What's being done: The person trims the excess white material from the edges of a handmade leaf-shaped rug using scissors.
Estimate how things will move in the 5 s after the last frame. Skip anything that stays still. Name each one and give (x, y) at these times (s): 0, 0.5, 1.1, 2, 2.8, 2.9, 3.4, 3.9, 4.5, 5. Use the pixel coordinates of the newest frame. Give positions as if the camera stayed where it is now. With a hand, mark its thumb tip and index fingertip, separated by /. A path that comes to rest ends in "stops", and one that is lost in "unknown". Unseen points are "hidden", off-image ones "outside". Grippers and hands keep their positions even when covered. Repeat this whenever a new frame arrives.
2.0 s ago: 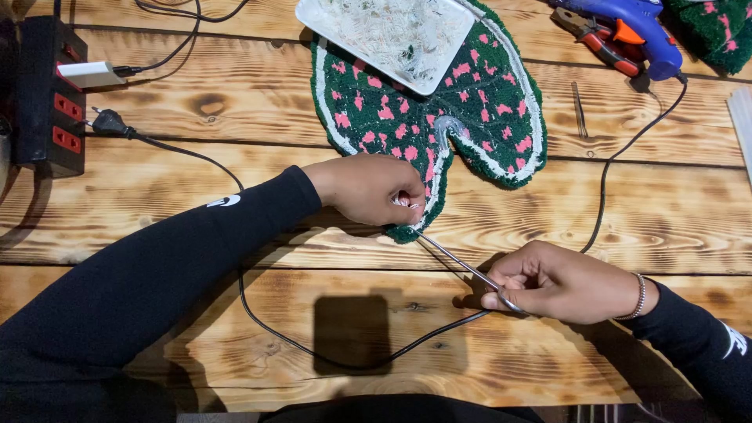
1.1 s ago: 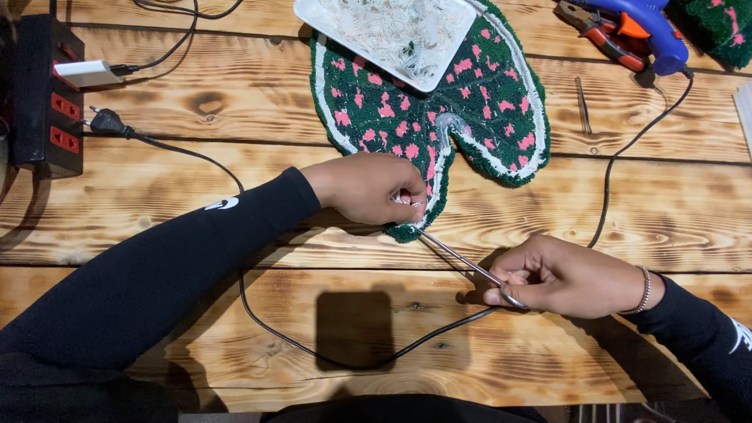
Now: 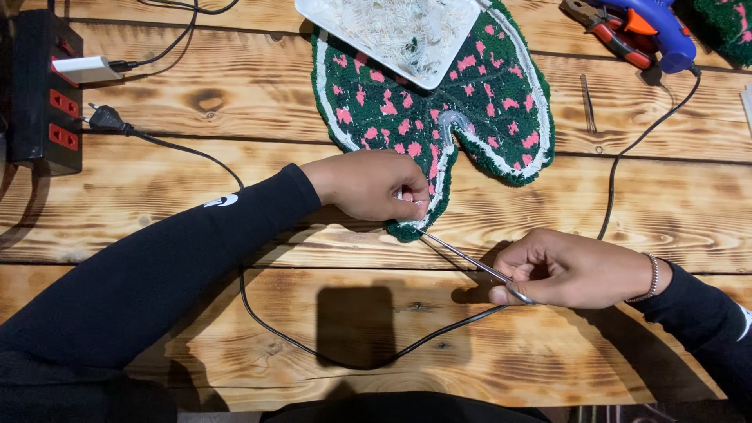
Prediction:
left hand: (425, 217)/(412, 215) (423, 217)/(413, 214) (423, 218)/(409, 215) (412, 226)/(407, 219) (414, 221)/(404, 214) (415, 220)/(403, 214) (413, 219)/(403, 213) (415, 219)/(403, 214) (411, 217)/(401, 211) (410, 216)/(403, 211)
right hand: (499, 297)/(545, 277) (498, 298)/(542, 278) (498, 302)/(541, 284) (502, 296)/(528, 284) (499, 302)/(525, 300) (495, 299)/(525, 295) (500, 290)/(510, 291) (500, 290)/(520, 281) (495, 300)/(514, 293) (497, 291)/(515, 293)

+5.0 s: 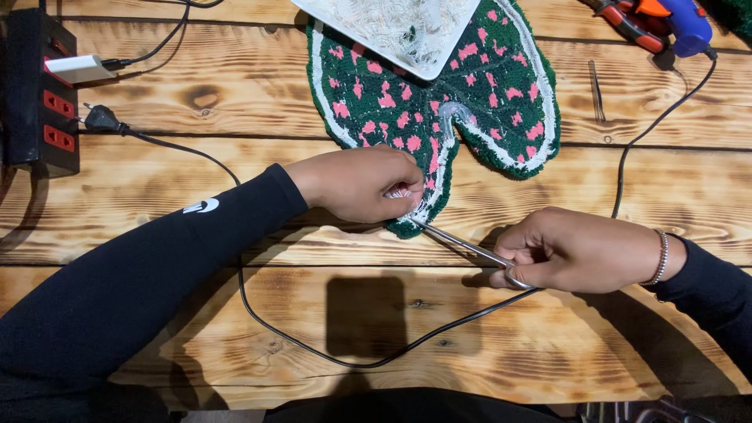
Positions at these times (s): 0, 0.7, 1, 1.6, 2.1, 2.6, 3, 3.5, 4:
metal scissors: (476, 250) (488, 249) (493, 245) (503, 240) (500, 242) (498, 247) (509, 239) stops
tuft of white threads: (399, 194) (416, 175) (422, 50) hidden hidden hidden hidden hidden hidden
left hand: (413, 209)/(406, 204) (420, 170)/(415, 177) (424, 43)/(420, 48) outside (421, 159)/(421, 149) (409, 216)/(419, 192) (428, 219)/(423, 208) (419, 164)/(409, 163) (421, 28)/(412, 28)
right hand: (503, 284)/(523, 286) (509, 283)/(556, 269) (508, 281)/(564, 259) (513, 273)/(567, 259) (520, 282)/(568, 264) (514, 288)/(561, 265) (527, 279)/(576, 255) stops

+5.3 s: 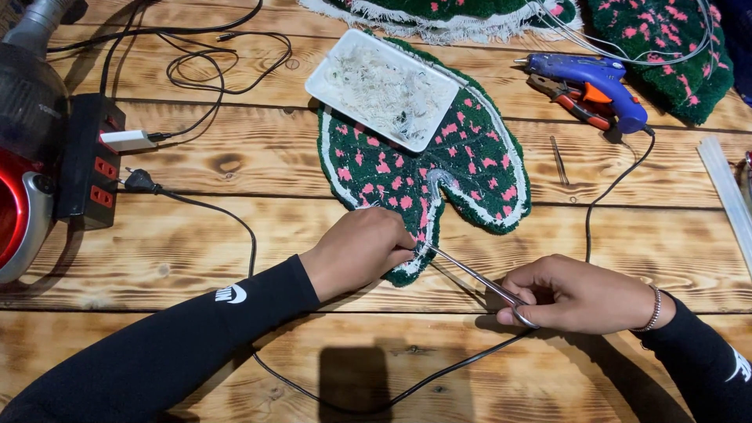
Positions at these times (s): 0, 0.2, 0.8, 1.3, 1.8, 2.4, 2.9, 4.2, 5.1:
metal scissors: (484, 282) (485, 283) (485, 284) (484, 282) (487, 287) (500, 293) (501, 294) (499, 299) (498, 306)
green and pink leaf-shaped rug: (423, 160) (419, 158) (427, 160) (427, 160) (428, 158) (435, 154) stops
left hand: (410, 261)/(409, 247) (399, 253)/(394, 252) (389, 86)/(382, 93) (409, 131)/(393, 132) (410, 252)/(405, 250) (436, 248)/(431, 248) (446, 247)/(447, 246) (448, 253)/(443, 248) (447, 258)/(443, 254)
right hand: (502, 320)/(545, 302) (503, 318)/(548, 303) (502, 318)/(545, 301) (499, 317)/(541, 298) (503, 323)/(544, 299) (515, 332)/(556, 312) (508, 330)/(551, 315) (504, 338)/(556, 323) (501, 340)/(552, 332)

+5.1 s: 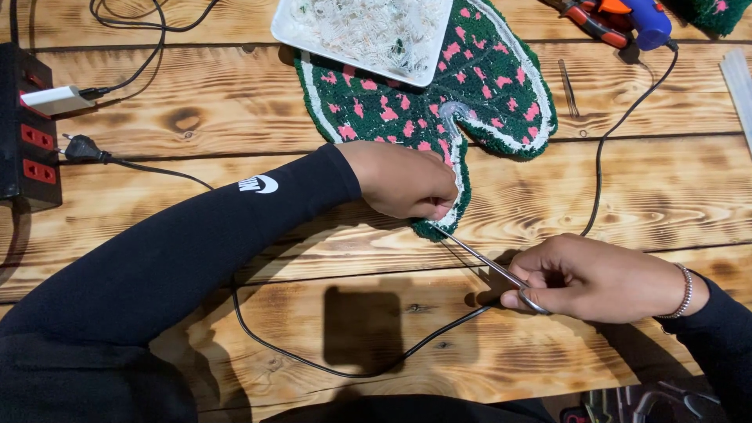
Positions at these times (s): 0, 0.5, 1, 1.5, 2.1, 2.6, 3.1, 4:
metal scissors: (496, 268) (492, 271) (490, 274) (506, 271) (524, 268) (522, 269) (519, 267) (514, 266)
left hand: (439, 219)/(434, 213) (438, 221)/(433, 215) (439, 221)/(432, 214) (457, 221)/(452, 212) (470, 217)/(465, 209) stops
right hand: (499, 304)/(553, 291) (502, 307)/(546, 303) (496, 309)/(546, 306) (510, 310)/(573, 301) (535, 312)/(587, 322) (537, 314)/(577, 323) (539, 317)/(545, 309) (527, 311)/(543, 313)

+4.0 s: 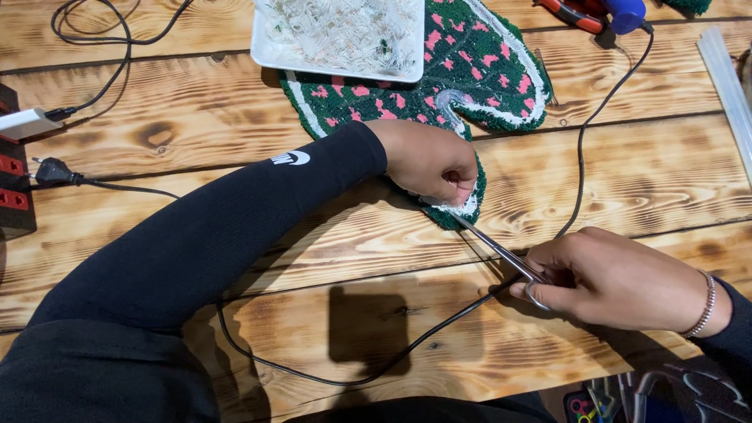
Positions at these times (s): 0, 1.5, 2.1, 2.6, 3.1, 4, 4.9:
right hand: (520, 297)/(535, 298) (531, 304)/(548, 304) (520, 292)/(529, 282) (518, 298)/(535, 287) (517, 296)/(536, 286) (514, 286)/(530, 274) (531, 299)/(545, 281)

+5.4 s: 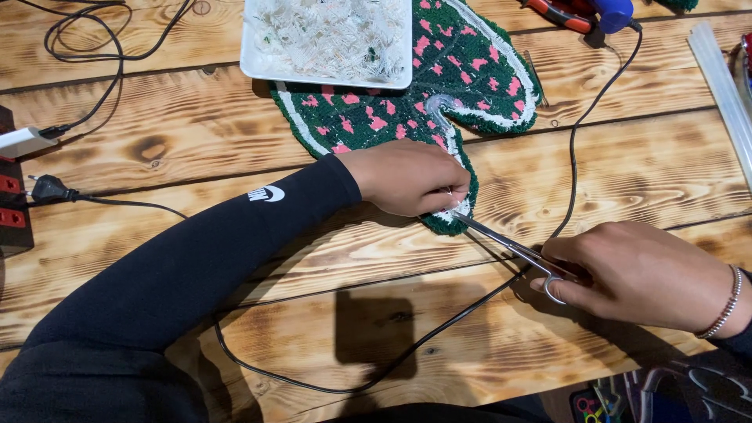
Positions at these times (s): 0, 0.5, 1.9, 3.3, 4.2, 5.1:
right hand: (546, 291)/(552, 271) (549, 287)/(548, 270) (552, 287)/(564, 270) (557, 284)/(572, 268) (557, 281)/(559, 271) (548, 283)/(554, 274)

